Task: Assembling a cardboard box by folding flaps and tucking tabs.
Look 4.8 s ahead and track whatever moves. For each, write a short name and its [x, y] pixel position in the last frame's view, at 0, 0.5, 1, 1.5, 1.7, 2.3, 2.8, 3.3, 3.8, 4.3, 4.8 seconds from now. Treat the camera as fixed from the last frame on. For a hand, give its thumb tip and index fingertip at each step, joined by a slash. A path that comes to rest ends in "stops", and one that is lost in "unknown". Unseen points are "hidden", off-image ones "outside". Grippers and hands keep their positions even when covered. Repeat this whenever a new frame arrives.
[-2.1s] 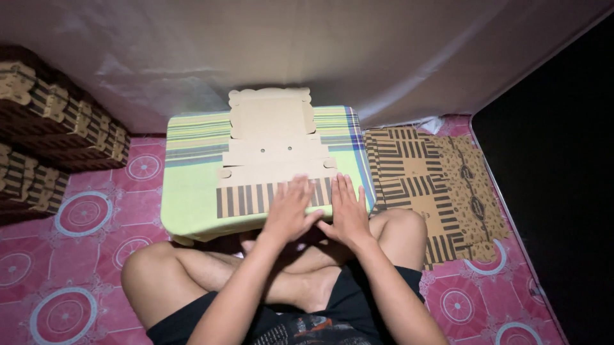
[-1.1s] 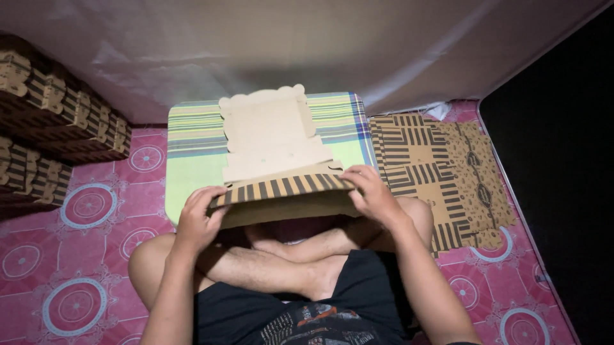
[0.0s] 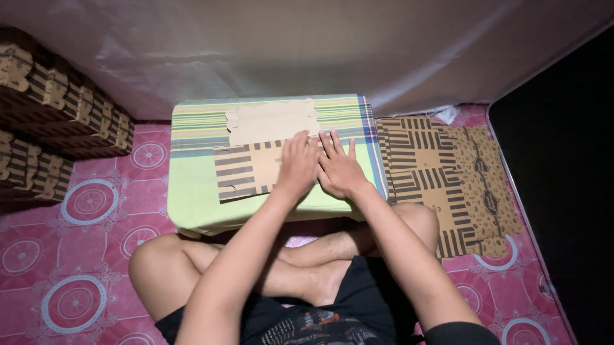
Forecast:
left hand: [316, 154]/[314, 140] [254, 164]/[237, 146] [319, 155]/[307, 132] [275, 174]/[255, 150] [248, 176]/[227, 154] [237, 175]/[228, 155] [241, 172]/[228, 155] [240, 171]/[228, 154] [312, 159]/[297, 135] [281, 163]/[269, 145] [309, 156]/[298, 136]
right hand: [315, 164]/[311, 145] [310, 165]/[309, 143] [315, 166]/[318, 139] [310, 165]/[318, 139] [309, 166]/[319, 140] [232, 175]/[242, 144] [300, 156]/[323, 130] [268, 169]/[278, 141] [319, 159]/[328, 135] stops

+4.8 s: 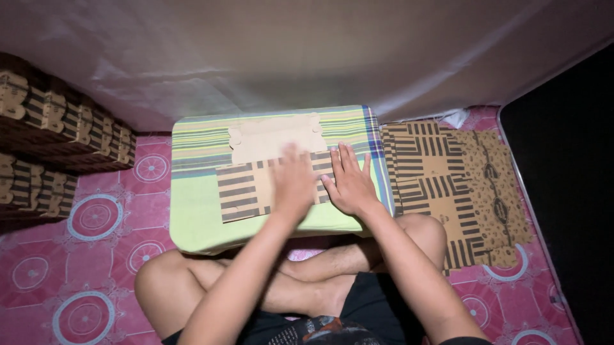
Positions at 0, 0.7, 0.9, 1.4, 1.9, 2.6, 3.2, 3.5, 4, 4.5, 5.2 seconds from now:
striped cardboard box blank: [278, 166] [281, 165] [282, 163] [283, 164] [283, 165] [284, 165] [286, 212] [293, 186] [288, 185] [279, 185] [277, 184]
left hand: [313, 173]/[302, 153] [236, 188]/[222, 172] [237, 185]/[224, 170] [236, 186]/[222, 170] [344, 180]/[333, 155] [240, 215]/[234, 200] [250, 235]/[240, 215] [242, 203]/[221, 181] [265, 197]/[236, 171] [256, 180]/[251, 162] [278, 182]/[265, 160]
right hand: [322, 175]/[332, 151] [316, 178]/[329, 151] [257, 202]/[266, 170] [297, 183]/[310, 153] [326, 176]/[335, 153] [341, 171]/[354, 147] [306, 306]/[298, 287] [360, 193]/[382, 172] [348, 182]/[347, 156] [263, 231]/[275, 196] [274, 160]/[294, 131]

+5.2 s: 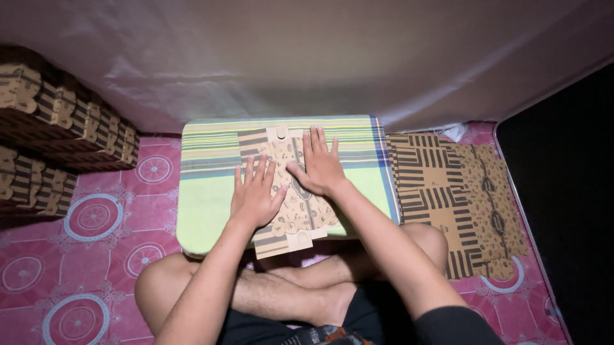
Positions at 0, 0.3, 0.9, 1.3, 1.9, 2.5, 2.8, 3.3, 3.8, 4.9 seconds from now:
left hand: [287, 186]/[273, 163] [286, 185]/[273, 162] [286, 185]/[274, 163] [287, 185]/[274, 163] [287, 186]/[274, 163] [287, 185]/[273, 163] [287, 185]/[273, 163] [287, 185]/[271, 161] [280, 181]/[266, 159] [272, 179]/[262, 159]
right hand: [285, 163]/[304, 136] [298, 227]/[315, 187] [282, 161]/[303, 131] [292, 204]/[315, 168] [287, 188]/[306, 154] [302, 241]/[318, 200] [299, 237]/[315, 196] [289, 182]/[306, 150] [301, 247]/[313, 205] [275, 240]/[294, 197]

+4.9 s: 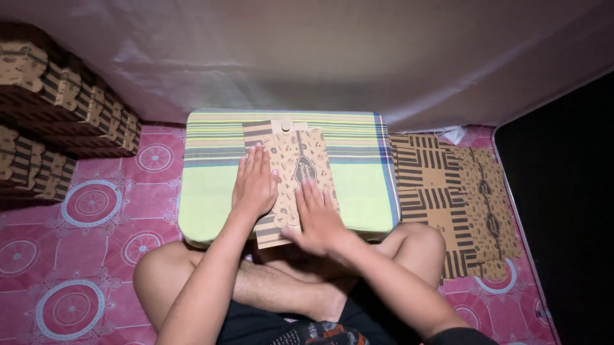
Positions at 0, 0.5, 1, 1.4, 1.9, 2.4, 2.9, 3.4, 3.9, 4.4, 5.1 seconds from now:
striped cardboard box blank: [289, 180] [287, 181] [290, 181] [290, 184] [290, 183] [292, 183] [291, 184] [300, 187] [334, 169] [342, 170] [340, 164]
left hand: [277, 172]/[267, 152] [274, 174]/[264, 153] [269, 170]/[266, 154] [266, 173]/[263, 156] [264, 168]/[262, 161] [255, 170]/[260, 160] [253, 167]/[252, 160] [278, 233]/[299, 210] [275, 204]/[273, 198] [282, 210]/[277, 194] [297, 198]/[284, 182]
right hand: [277, 231]/[297, 190] [274, 181]/[297, 146] [276, 246]/[294, 201] [253, 174]/[262, 144] [252, 241]/[271, 190] [253, 209]/[268, 168] [266, 225]/[276, 178] [336, 193]/[344, 164] [416, 180]/[435, 167] [331, 253]/[341, 227] [311, 224]/[325, 189]

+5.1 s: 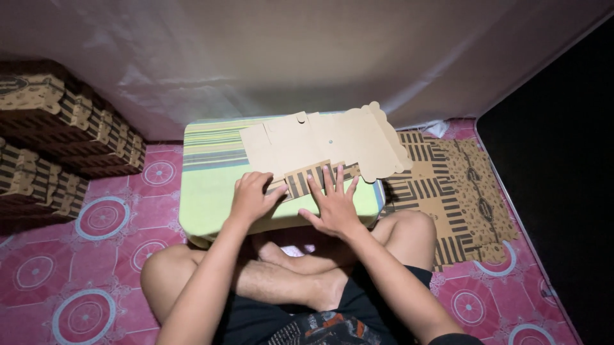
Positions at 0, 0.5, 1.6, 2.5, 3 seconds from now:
left hand: [285, 188]/[272, 176] [289, 185]/[279, 168] [259, 183]/[261, 174] stops
right hand: [298, 209]/[310, 177] [329, 210]/[339, 189] [269, 209]/[296, 172] [296, 186]/[334, 157] [254, 209]/[289, 172]

